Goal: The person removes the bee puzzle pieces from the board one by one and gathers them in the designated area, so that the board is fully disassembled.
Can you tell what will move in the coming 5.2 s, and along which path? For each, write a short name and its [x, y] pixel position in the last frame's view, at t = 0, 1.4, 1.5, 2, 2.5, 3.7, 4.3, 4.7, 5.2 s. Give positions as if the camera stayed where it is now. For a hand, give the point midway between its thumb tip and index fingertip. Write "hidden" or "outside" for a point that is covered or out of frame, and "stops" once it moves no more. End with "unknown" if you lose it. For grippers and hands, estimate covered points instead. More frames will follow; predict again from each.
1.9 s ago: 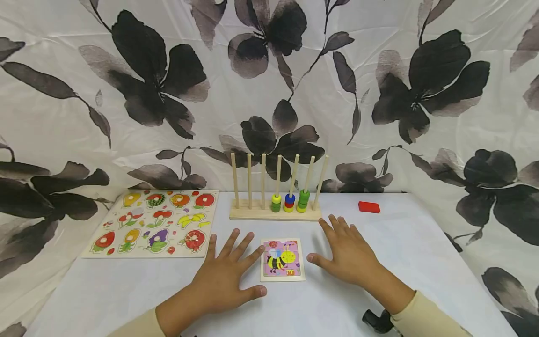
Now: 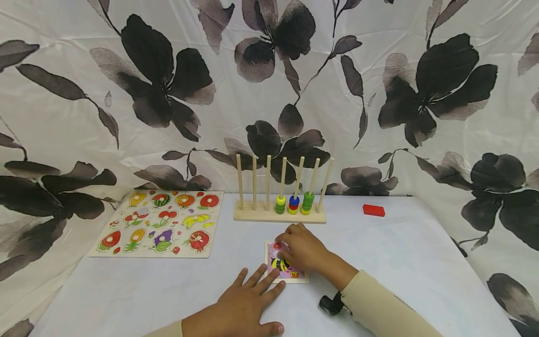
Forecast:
pink corner jigsaw piece with red pattern: [274, 248] [273, 247] [273, 247] [273, 247] [271, 247] [314, 240] [329, 239] [338, 239] [347, 239]
right hand: [269, 247] [269, 246] [269, 247] [269, 246] [267, 247] [308, 241] [325, 239] [334, 238] [342, 238]

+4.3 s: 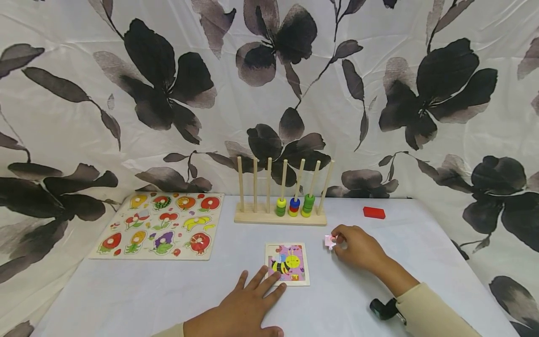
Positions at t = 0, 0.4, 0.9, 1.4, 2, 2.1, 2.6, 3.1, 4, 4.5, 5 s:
pink corner jigsaw piece with red pattern: [330, 242] [339, 241] [348, 241] [353, 242] stops
right hand: [326, 241] [334, 240] [342, 240] [347, 242] [347, 243] [347, 243] [344, 240] [313, 240] [287, 242] stops

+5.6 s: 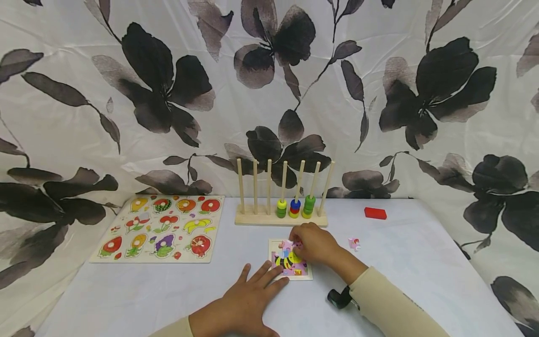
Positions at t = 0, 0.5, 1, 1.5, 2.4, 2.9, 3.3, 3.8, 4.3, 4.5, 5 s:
pink edge jigsaw piece: [287, 244] [287, 245] [290, 244] [303, 245] [326, 246] [340, 245] [351, 244] [364, 243] [370, 244] stops
right hand: [285, 244] [283, 245] [287, 245] [299, 246] [322, 246] [335, 246] [345, 245] [357, 244] [364, 245] stops

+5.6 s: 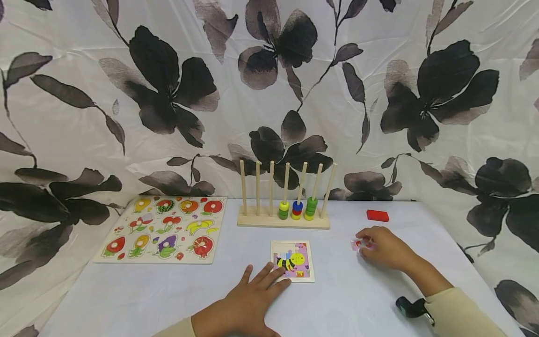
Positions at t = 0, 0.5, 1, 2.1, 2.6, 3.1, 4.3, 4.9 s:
pink corner jigsaw piece with yellow tab: [302, 248] [302, 248] [302, 248] [302, 248] [301, 249] [302, 250] [331, 246] [356, 244]
right hand: [349, 244] [321, 247] [302, 246] [294, 250] [291, 252] [292, 252] [324, 246] [350, 244]

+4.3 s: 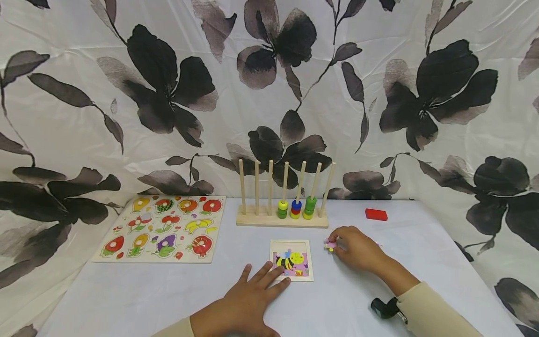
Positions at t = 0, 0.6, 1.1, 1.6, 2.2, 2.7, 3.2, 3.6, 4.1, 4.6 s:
pink corner jigsaw piece with yellow tab: [330, 245] [355, 243] [369, 243] [381, 244] [389, 247] stops
right hand: [323, 245] [349, 243] [362, 244] [373, 246] [381, 248] [383, 250] [372, 245] [351, 243] [329, 247] [298, 251]

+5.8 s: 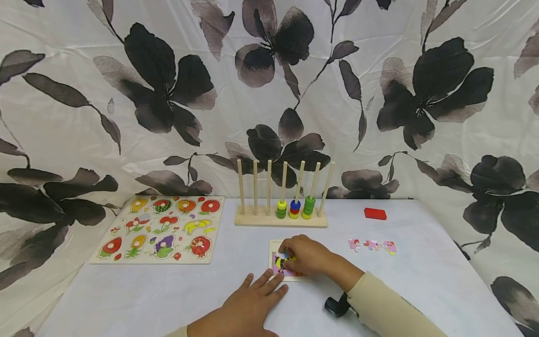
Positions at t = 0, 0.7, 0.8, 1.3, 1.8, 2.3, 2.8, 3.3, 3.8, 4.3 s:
jigsaw piece with bee tail and wing: [279, 258] [279, 257] [279, 257] [279, 257] [279, 257] [280, 258] [291, 254] [305, 254] [317, 254] [330, 254]
right hand: [275, 258] [274, 257] [274, 257] [274, 258] [274, 258] [274, 257] [287, 255] [299, 255] [312, 254] [325, 254]

